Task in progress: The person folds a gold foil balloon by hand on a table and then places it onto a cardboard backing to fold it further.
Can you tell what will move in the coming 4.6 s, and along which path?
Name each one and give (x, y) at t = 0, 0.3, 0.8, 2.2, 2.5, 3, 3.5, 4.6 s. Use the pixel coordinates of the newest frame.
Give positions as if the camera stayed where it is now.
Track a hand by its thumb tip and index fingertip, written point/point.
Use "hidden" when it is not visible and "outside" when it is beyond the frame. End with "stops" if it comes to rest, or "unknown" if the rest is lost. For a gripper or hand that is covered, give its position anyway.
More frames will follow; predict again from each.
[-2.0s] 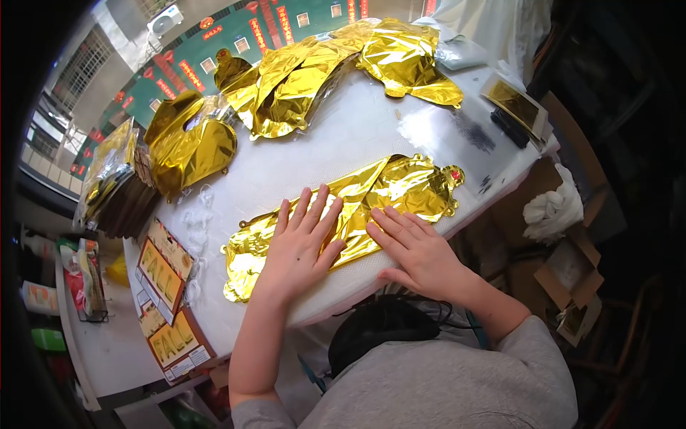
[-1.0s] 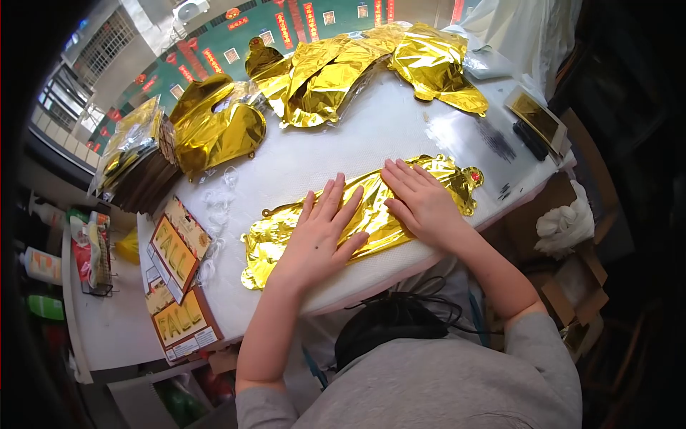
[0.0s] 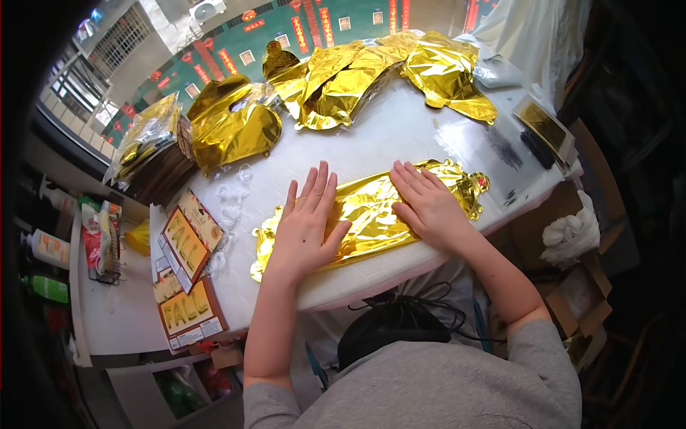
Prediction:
gold foil balloon: (368, 214) (368, 214) (368, 214) (379, 210) (379, 210) (381, 208) (372, 214) (386, 206)
left hand: (347, 222)/(334, 176) (353, 229)/(342, 187) (353, 230)/(344, 188) unknown
right hand: (396, 206)/(394, 171) (396, 205)/(394, 171) (382, 208)/(385, 165) (469, 221)/(464, 206) (471, 206)/(463, 194) (469, 220)/(470, 214) (390, 203)/(386, 171) (474, 217)/(477, 213)

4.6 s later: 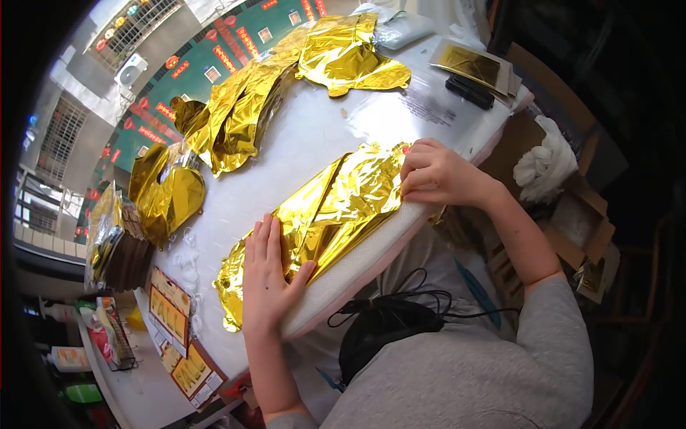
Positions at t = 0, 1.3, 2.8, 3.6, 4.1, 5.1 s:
gold foil balloon: (319, 220) (303, 230) (270, 266) stops
FALL cardboard backing card: (189, 371) (189, 371) (189, 371) (202, 383) (215, 398) (305, 240)
left hand: (306, 262)/(273, 219) (310, 259)/(272, 219) (261, 265)/(231, 243) (235, 409)/(215, 390) (243, 427)/(229, 411) (270, 308)/(259, 290)
right hand: (410, 199)/(412, 194) (291, 246)/(278, 204) unknown

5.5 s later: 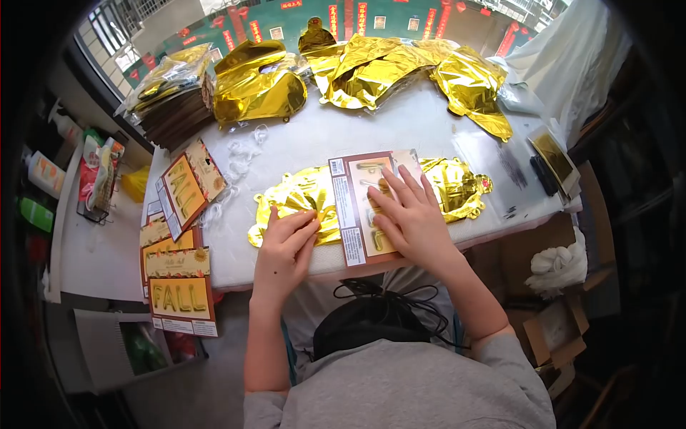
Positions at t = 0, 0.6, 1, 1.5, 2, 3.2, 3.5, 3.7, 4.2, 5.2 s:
gold foil balloon: (324, 204) (324, 204) (324, 204) (324, 204) (324, 204) (324, 204) (328, 204) (325, 203) (324, 206) (394, 192)
FALL cardboard backing card: (180, 292) (180, 292) (180, 292) (180, 292) (182, 297) (159, 258) stops
left hand: (311, 236)/(316, 221) (257, 237)/(254, 217) (319, 244)/(316, 213) (333, 243)/(330, 212) (214, 332)/(224, 310) (287, 264)/(257, 236) (268, 240)/(240, 217) (268, 235)/(243, 218) (258, 225)/(249, 218) (345, 181)/(324, 157)

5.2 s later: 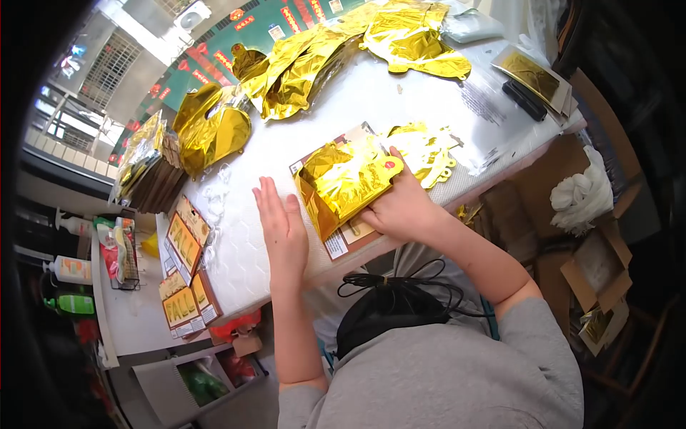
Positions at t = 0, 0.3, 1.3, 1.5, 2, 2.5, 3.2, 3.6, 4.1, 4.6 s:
gold foil balloon: (354, 180) (363, 173) (376, 167) (377, 168) (377, 165) (385, 171) (389, 162) (390, 163) (386, 168) (383, 172)
FALL cardboard backing card: (345, 227) (345, 227) (345, 227) (345, 227) (370, 220) (379, 217) (389, 216) stops
left hand: (288, 194)/(269, 177) (334, 201)/(300, 177) (361, 190)/(317, 168) (364, 191)/(316, 167) (362, 191)/(318, 167) (358, 190)/(319, 168) (383, 186)/(330, 161) (375, 187)/(330, 160) stops
right hand: (357, 206)/(343, 176) (355, 209)/(343, 178) (367, 202)/(360, 174) (368, 201)/(362, 176) (385, 196)/(380, 180) (406, 201)/(407, 192) (408, 202)/(409, 196) (407, 202)/(406, 193) (378, 180)/(368, 148) (381, 184)/(373, 151)

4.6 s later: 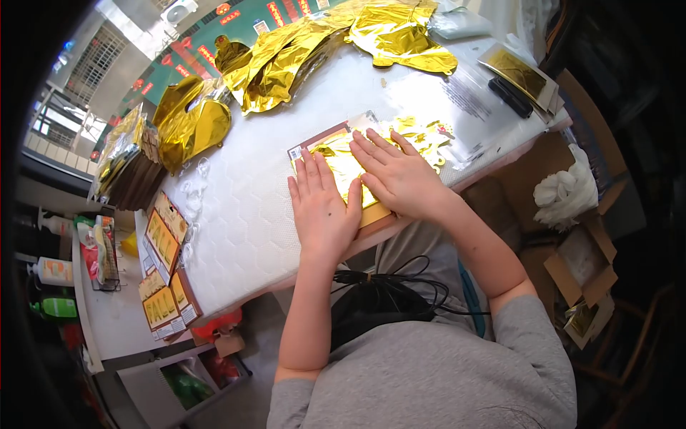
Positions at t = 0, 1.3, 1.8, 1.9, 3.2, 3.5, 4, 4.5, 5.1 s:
gold foil balloon: (364, 166) (403, 145) (403, 145) (403, 145) (403, 145) (403, 145) (402, 155) (412, 153) (412, 150)
FALL cardboard backing card: (372, 211) (499, 101) (330, 185) (334, 185) (334, 183) (337, 182) stops
left hand: (356, 182)/(312, 156) (347, 184)/(314, 155) (349, 203)/(347, 177) (332, 194)/(344, 175) (340, 209)/(328, 167) (360, 196)/(345, 155) (362, 197)/(355, 155) unknown
right hand: (363, 178)/(355, 144) (496, 167)/(499, 155) (374, 229)/(366, 197) (373, 229)/(365, 189) (390, 215)/(390, 165) (393, 218)/(392, 171) (397, 151)/(397, 112) (377, 145)/(385, 124) (383, 142)/(392, 131)

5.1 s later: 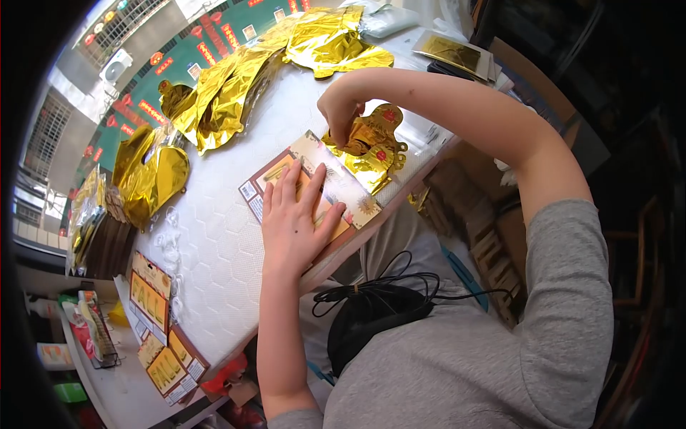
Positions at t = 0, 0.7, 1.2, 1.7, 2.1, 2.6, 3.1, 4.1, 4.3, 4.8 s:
gold foil balloon: (370, 150) (345, 163) (362, 144) (315, 166) (316, 180) (321, 188) (315, 191) (305, 195) (305, 195) (325, 200)
FALL cardboard backing card: (311, 195) (311, 195) (311, 195) (311, 195) (311, 195) (311, 195) (303, 206) (250, 266) stops
left hand: (339, 205)/(320, 167) (339, 205)/(319, 167) (339, 204)/(317, 167) (338, 206)/(313, 174) (333, 207)/(300, 162) (334, 214)/(303, 171) (349, 243)/(273, 207) (343, 274)/(301, 227) (374, 233)/(339, 193) (358, 240)/(345, 211)
right hand: (341, 148)/(348, 136) (323, 113)/(325, 133) (384, 148)/(367, 147) (346, 189)/(333, 164) (327, 226)/(316, 190) (322, 174)/(304, 147) unknown

